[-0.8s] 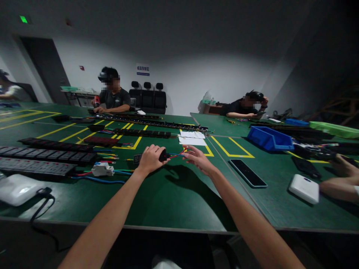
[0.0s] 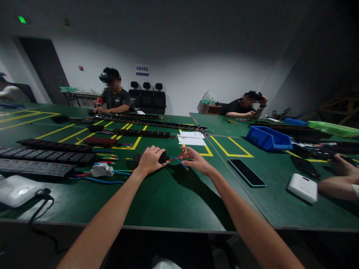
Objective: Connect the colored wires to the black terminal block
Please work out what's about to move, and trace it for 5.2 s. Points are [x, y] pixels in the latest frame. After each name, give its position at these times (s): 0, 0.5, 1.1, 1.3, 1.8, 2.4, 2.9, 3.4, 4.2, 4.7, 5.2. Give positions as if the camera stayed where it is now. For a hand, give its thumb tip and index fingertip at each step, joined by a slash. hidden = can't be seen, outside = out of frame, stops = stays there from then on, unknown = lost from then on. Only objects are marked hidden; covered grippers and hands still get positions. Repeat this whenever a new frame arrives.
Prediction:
right hand: [182, 163]/[180, 148] [183, 164]/[180, 150] [183, 162]/[180, 149] [184, 153]/[187, 144] [185, 152]/[188, 156] [187, 148]/[186, 150] [188, 153]/[186, 150] [188, 156]/[187, 152] [189, 155]/[187, 152] [186, 154]/[184, 159] [186, 153]/[187, 151]

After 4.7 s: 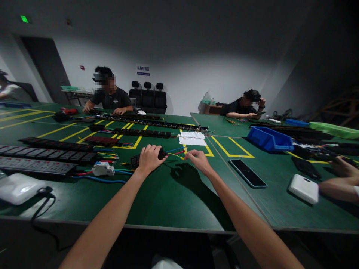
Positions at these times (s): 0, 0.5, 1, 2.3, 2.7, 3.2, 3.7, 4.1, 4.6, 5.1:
right hand: [187, 154]/[185, 159] [187, 153]/[187, 151] [184, 157]/[185, 159] [187, 160]/[183, 155] [186, 160]/[183, 154] [186, 160]/[185, 156] [187, 162]/[185, 158] [187, 159]/[184, 154] [184, 155]/[186, 154] [185, 153]/[188, 151]

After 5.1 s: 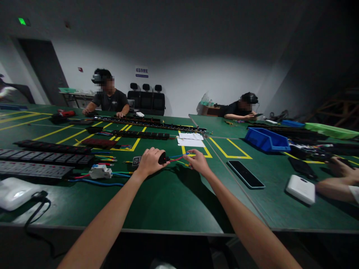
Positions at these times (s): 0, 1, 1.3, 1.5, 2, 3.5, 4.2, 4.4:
right hand: [183, 155]/[187, 153] [182, 158]/[185, 158] [184, 154]/[184, 160] [184, 155]/[183, 159] [184, 157]/[180, 156] [187, 155]/[184, 152] stops

